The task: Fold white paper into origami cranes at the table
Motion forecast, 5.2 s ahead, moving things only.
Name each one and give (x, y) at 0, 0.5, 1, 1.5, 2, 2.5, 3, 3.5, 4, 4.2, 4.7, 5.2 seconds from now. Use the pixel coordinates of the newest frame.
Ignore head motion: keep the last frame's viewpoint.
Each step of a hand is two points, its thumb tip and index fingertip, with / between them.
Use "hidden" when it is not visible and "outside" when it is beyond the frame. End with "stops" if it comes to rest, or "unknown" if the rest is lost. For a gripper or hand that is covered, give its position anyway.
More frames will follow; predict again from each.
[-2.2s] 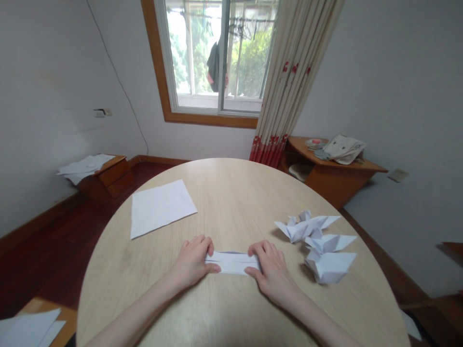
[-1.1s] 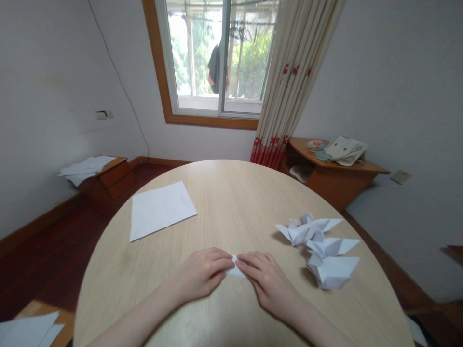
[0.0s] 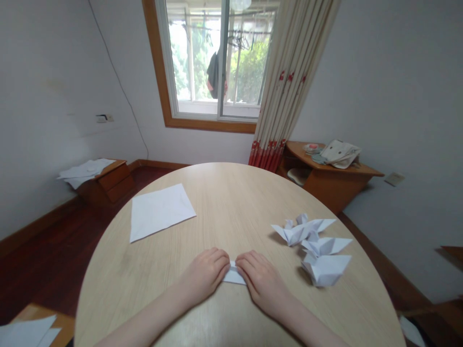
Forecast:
partly folded white origami paper: (233, 272) (233, 275) (233, 276) (233, 275) (233, 276) (234, 266) (234, 264) (237, 266) (237, 264) (237, 265) (233, 257) (232, 266)
left hand: (228, 264)/(230, 269) (230, 268)/(231, 273) (228, 266)/(229, 274) (227, 271)/(227, 268) (225, 271)/(228, 271) (226, 264)/(227, 268) (224, 257)/(223, 261) (224, 255)/(224, 264) (224, 254)/(223, 263) (224, 253)/(223, 262) (224, 263)/(229, 263) (232, 279)/(227, 285)
right hand: (240, 267)/(235, 272) (240, 266)/(236, 274) (238, 266)/(235, 276) (241, 266)/(236, 267) (238, 268)/(236, 270) (245, 268)/(241, 264) (249, 266)/(241, 266) (248, 259)/(249, 263) (251, 256)/(255, 256) (252, 254)/(252, 249) (249, 265)/(238, 251) (244, 269)/(234, 268)

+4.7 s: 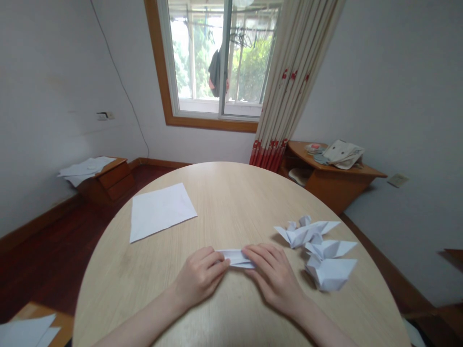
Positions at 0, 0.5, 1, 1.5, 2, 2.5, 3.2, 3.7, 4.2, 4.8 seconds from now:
partly folded white origami paper: (235, 259) (234, 268) (237, 272) (236, 272) (236, 273) (238, 270) (237, 264) (238, 270) (235, 272) (235, 273)
left hand: (226, 265)/(231, 265) (234, 282)/(229, 288) (235, 280)/(233, 286) (234, 276)/(236, 277) (230, 265)/(234, 267) (230, 271)/(236, 272) (231, 272)/(235, 267) (233, 276)/(236, 282) (222, 273)/(234, 276) (226, 275)/(238, 265)
right hand: (251, 268)/(240, 253) (247, 272)/(236, 270) (245, 279)/(234, 275) (243, 277)/(234, 279) (243, 265)/(240, 271) (243, 262)/(237, 265) (251, 269)/(233, 253) (252, 263)/(237, 260) (247, 274)/(231, 263) (242, 276)/(228, 263)

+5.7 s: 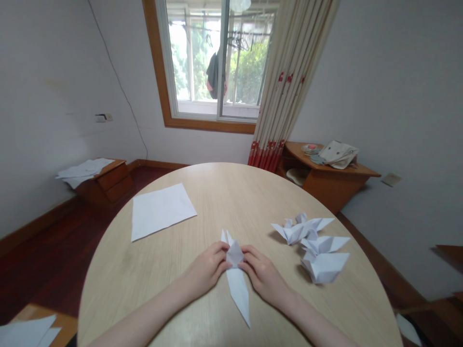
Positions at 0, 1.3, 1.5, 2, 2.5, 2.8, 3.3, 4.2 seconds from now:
left hand: (229, 261)/(230, 268) (225, 260)/(232, 260) (227, 260)/(234, 262) (230, 268)/(235, 262) (232, 267)/(234, 262) (231, 264)/(234, 258) (231, 261)/(235, 255) (233, 259)/(223, 254)
right hand: (242, 260)/(237, 268) (240, 254)/(231, 243) (239, 255)/(232, 247) (240, 264)/(229, 250) (239, 264)/(229, 250) (244, 254)/(242, 262) (240, 256)/(240, 265) (240, 265)/(229, 263)

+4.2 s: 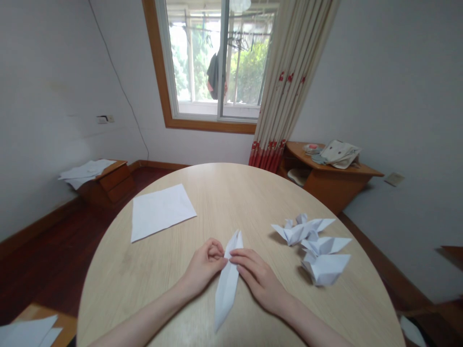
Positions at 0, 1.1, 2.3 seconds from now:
partly folded white origami paper: (229, 275) (230, 278) (232, 256)
left hand: (232, 260)/(222, 255) (219, 268)/(232, 268) (228, 268)/(233, 270)

